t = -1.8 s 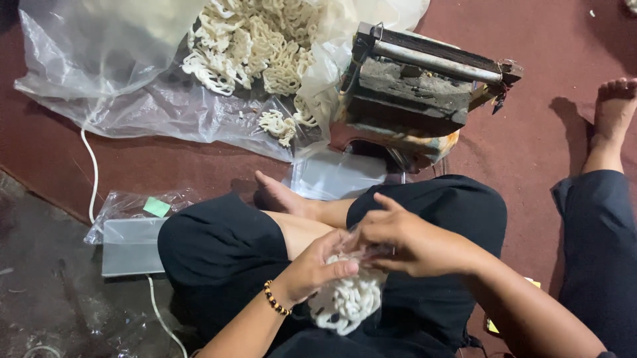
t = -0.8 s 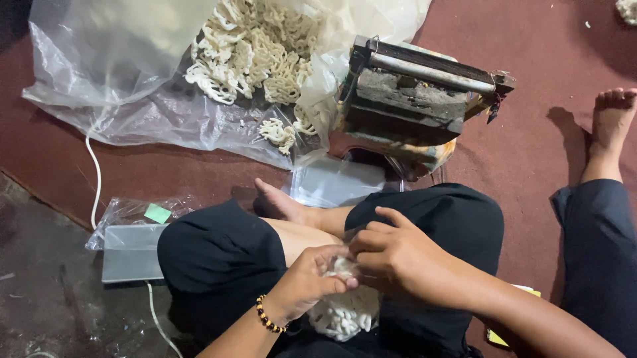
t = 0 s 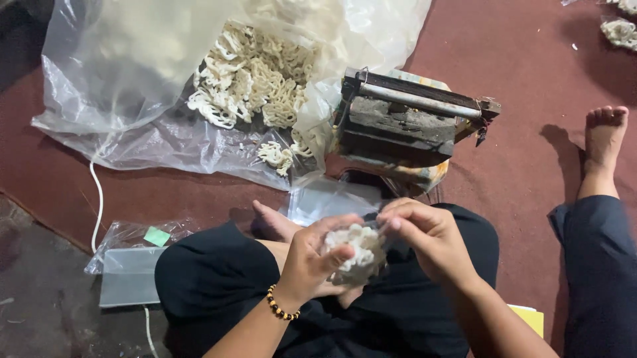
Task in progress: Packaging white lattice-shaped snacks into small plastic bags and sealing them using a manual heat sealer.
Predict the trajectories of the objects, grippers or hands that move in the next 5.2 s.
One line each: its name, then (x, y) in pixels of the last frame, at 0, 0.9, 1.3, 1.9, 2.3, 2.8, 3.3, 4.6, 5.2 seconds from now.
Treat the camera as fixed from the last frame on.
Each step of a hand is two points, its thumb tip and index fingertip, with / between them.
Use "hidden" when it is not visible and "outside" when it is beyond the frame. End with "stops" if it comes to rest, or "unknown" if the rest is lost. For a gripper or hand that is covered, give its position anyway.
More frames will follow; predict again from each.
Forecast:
small clear plastic bag of white snacks: (353, 253) (392, 201) (409, 165) (402, 162) (397, 175) (343, 250) (341, 278) hidden hidden
small clear plastic bag: hidden hidden hidden hidden hidden hidden hidden (307, 205) (268, 206)
left hand: (348, 253)/(356, 223) (361, 195)/(369, 173) (388, 128)/(386, 131) (383, 113)/(379, 116) (379, 142)/(383, 142) (305, 220)/(309, 217) (309, 254)/(325, 245) (277, 228)/(279, 188) (257, 203)/(265, 196)
right hand: (390, 226)/(383, 225) (426, 215)/(431, 206) (449, 136)/(446, 133) (443, 125)/(443, 127) (441, 145)/(443, 139) (424, 232)/(414, 222) (357, 287)/(360, 274) (351, 220)/(342, 202) (304, 118)/(310, 97)

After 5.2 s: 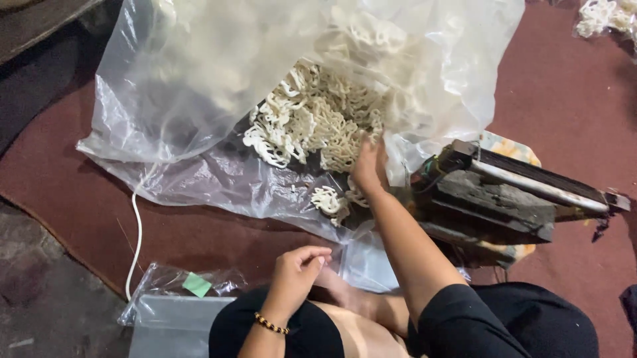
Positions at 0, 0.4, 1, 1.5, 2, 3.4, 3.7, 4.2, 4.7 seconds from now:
small clear plastic bag: (333, 266) (329, 266) (333, 265) (382, 305) (400, 313) outside (365, 309) (293, 300) (329, 321)
white lattice snack: (340, 151) (334, 155) (358, 205) (401, 273) (404, 294) outside (356, 348) (307, 314) (330, 323)
white lattice snack: hidden hidden hidden (346, 202) (346, 202) (346, 202) (346, 202) (327, 187) (403, 232)
left hand: (321, 263)/(329, 253) (326, 255)/(331, 245) (322, 254)/(326, 255) (374, 300)/(381, 288) (379, 291)/(390, 278) (390, 310)/(399, 300) (366, 331)/(365, 281) (290, 328)/(278, 281) (314, 331)/(319, 281)
right hand: (361, 157)/(369, 135) (354, 173)/(355, 144) (371, 211)/(380, 167) (418, 287)/(414, 234) (427, 321)/(415, 283) (421, 357)/(419, 348) (388, 278)/(387, 272) (338, 191)/(338, 187) (430, 223)/(422, 217)

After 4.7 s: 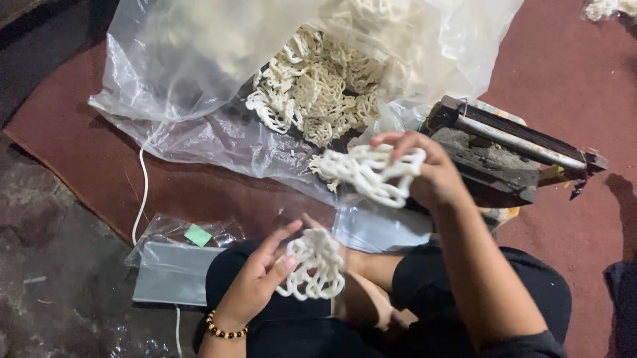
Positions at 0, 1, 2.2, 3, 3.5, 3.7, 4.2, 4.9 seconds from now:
small clear plastic bag: (309, 259) (386, 320) outside outside outside outside (404, 340) (430, 312)
white lattice snack: (312, 266) (383, 327) outside hidden hidden hidden hidden hidden
white lattice snack: (376, 173) (440, 271) (403, 356) outside outside hidden hidden hidden
left hand: (294, 265)/(301, 224) (376, 320)/(379, 278) (377, 348)/(381, 322) (398, 354)/(409, 327) (388, 348)/(399, 333) (396, 339)/(404, 328) (385, 299)/(399, 290) (435, 272)/(444, 253)
right hand: (402, 165)/(395, 160) (485, 270)/(448, 239) outside/(404, 342) outside outside outside (489, 306)/(498, 278) (458, 273)/(456, 270)

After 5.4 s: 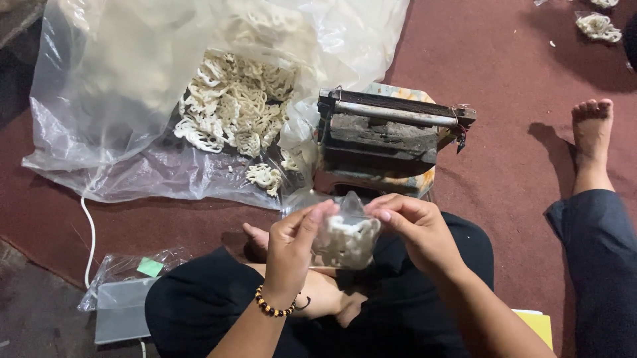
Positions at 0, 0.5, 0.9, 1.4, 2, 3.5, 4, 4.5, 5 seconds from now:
small clear plastic bag: (345, 237) (368, 224) (397, 191) (388, 172) (389, 176) (346, 327) (352, 278) (359, 270) (361, 252)
left hand: (316, 214)/(330, 204) (333, 207)/(342, 197) (369, 180)/(371, 180) (363, 128)/(361, 131) (361, 131)/(360, 132) (331, 351)/(335, 354) (363, 304)/(356, 267) (366, 264)/(362, 237) (369, 265)/(361, 237)
right hand: (386, 213)/(377, 215) (411, 224)/(410, 220) (426, 194)/(425, 189) (426, 135)/(426, 137) (427, 138)/(426, 140) (384, 350)/(362, 331) (395, 294)/(372, 278) (401, 241)/(391, 239) (399, 248)/(391, 234)

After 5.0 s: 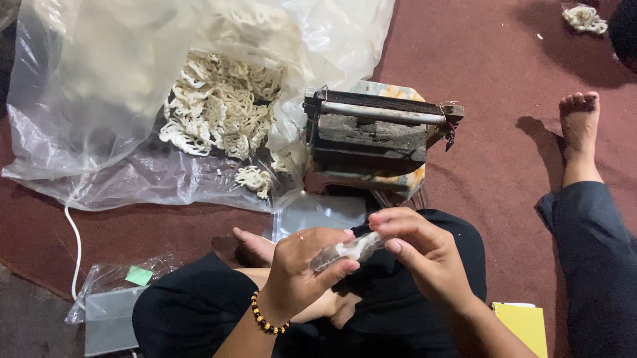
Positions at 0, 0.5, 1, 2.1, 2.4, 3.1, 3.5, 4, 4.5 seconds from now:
small clear plastic bag: (348, 253) (361, 284) (354, 291) (374, 248) (376, 224) (375, 182) (377, 168) stops
left hand: (356, 266)/(348, 237) (359, 325)/(364, 316) (357, 287)/(362, 271) (352, 219)/(351, 221) (362, 186)/(358, 186) (356, 141)/(356, 139) (360, 121)/(356, 123) stops
right hand: (388, 247)/(379, 232) (418, 338)/(415, 336) (375, 281)/(379, 247) (400, 202)/(402, 204) (400, 177)/(403, 182) (406, 133)/(404, 136) (408, 123)/(407, 126) stops

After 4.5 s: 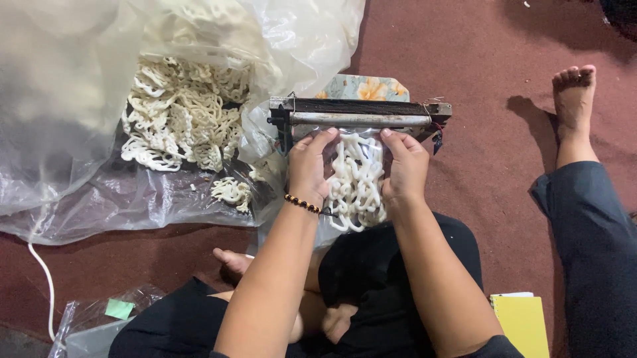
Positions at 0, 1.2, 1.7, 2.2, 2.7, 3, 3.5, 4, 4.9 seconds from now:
small clear plastic bag: (356, 180) (328, 288) (324, 339) (350, 337) hidden hidden hidden hidden hidden
small clear plastic bag: hidden hidden hidden hidden (307, 224) (304, 223) (288, 225) (223, 301) (179, 325)
white lattice snack: hidden hidden hidden hidden hidden hidden hidden (234, 190) (238, 222)
left hand: (335, 131)/(331, 135) (311, 278)/(311, 269) (274, 348)/(279, 321) (313, 343)/(314, 301) (300, 232)/(294, 214) (320, 207)/(304, 207) (263, 228)/(263, 228) (187, 314)/(183, 310) (158, 301)/(148, 291)
right hand: (385, 130)/(386, 134) (350, 257)/(347, 256) (414, 309)/(390, 277) (386, 346)/(374, 322) (394, 234)/(378, 207) (347, 240)/(337, 225) (342, 226)/(333, 214) (247, 187)/(242, 178) (256, 236)/(246, 207)

